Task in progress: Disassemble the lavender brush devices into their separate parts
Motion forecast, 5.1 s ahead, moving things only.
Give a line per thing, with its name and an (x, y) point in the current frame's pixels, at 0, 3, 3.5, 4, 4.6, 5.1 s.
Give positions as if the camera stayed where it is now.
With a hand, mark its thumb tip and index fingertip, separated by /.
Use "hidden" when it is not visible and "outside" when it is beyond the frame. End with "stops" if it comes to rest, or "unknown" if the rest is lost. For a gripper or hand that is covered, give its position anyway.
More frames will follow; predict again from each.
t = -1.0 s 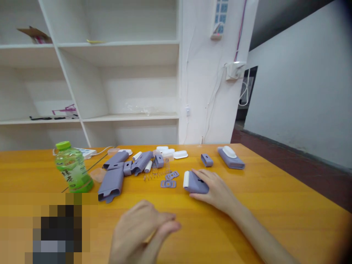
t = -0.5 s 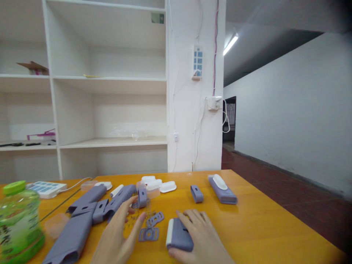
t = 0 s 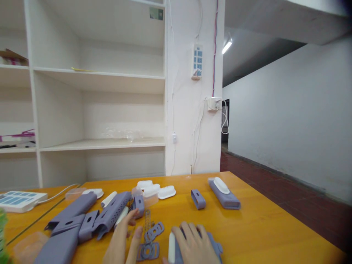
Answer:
lavender brush body with white roller: (190, 251) outside outside outside (103, 215) (168, 200)
clear plastic roller cover: (151, 199) hidden hidden (145, 262) (169, 170) (193, 181)
right hand: (167, 255)/(175, 232) outside/(165, 246) outside/(156, 247) outside/(161, 228) (173, 188)/(183, 164) (192, 187)/(198, 178)

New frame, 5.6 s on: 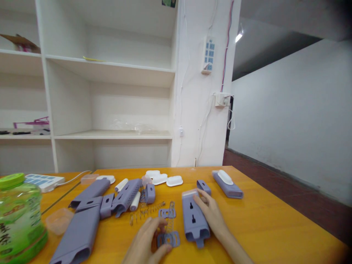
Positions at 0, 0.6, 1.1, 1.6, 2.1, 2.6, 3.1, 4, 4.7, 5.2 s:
lavender brush body with white roller: (194, 216) (180, 231) stops
clear plastic roller cover: (190, 194) (182, 199) stops
lavender plate with metal spring: (169, 239) (164, 251) (162, 253) (160, 255) (157, 257) (156, 255) (156, 255) (156, 254) (157, 261) (157, 251)
lavender oval end cap: (203, 188) (203, 188) (205, 191) (185, 190) (180, 195) (180, 196) (180, 196) (179, 197) (178, 199) (181, 200)
left hand: (167, 245)/(168, 230) (162, 258)/(169, 246) unknown
right hand: (197, 193)/(196, 190) (206, 189)/(211, 188) (202, 191)/(208, 195) (194, 187)/(191, 188) (188, 190)/(185, 198) (187, 191)/(185, 200) (187, 190)/(187, 200) (186, 192)/(182, 199) stops

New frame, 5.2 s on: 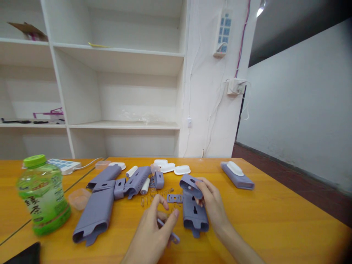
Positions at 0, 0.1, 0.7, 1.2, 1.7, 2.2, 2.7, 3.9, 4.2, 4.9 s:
lavender plate with metal spring: (169, 231) (168, 235) (168, 250) (167, 252) (166, 252) (165, 250) (164, 249) (154, 254) stops
lavender oval end cap: (191, 186) (189, 187) (174, 196) (175, 196) (176, 197) (175, 198) (173, 201) (177, 194) stops
left hand: (179, 208)/(171, 214) (178, 210)/(172, 213) (180, 206)/(177, 214) (180, 204)/(179, 217) (179, 202)/(177, 216) (178, 201)/(176, 217) (179, 203)/(178, 215) (171, 201)/(172, 206) (172, 201)/(172, 217) (175, 204)/(175, 217)
right hand: (195, 180)/(193, 188) (193, 181)/(191, 189) (179, 192)/(175, 195) (181, 188)/(180, 199) (181, 188)/(180, 199) (180, 190)/(179, 201) (178, 195)/(177, 208) (180, 191)/(179, 200) stops

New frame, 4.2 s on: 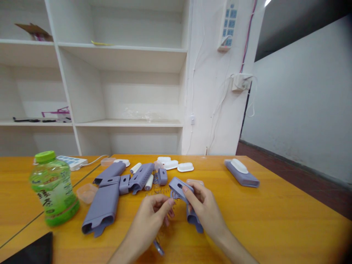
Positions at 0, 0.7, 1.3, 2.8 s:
lavender plate with metal spring: (158, 246) (160, 247) (160, 250) (165, 162)
lavender oval end cap: (180, 189) (180, 189) (180, 190) (171, 206)
left hand: (175, 197)/(176, 212) (179, 200)/(179, 212) (178, 199)/(180, 209) (176, 195)/(174, 193)
right hand: (184, 187)/(182, 192) (185, 186)/(181, 194) (186, 186)/(180, 188) (169, 213)/(180, 177)

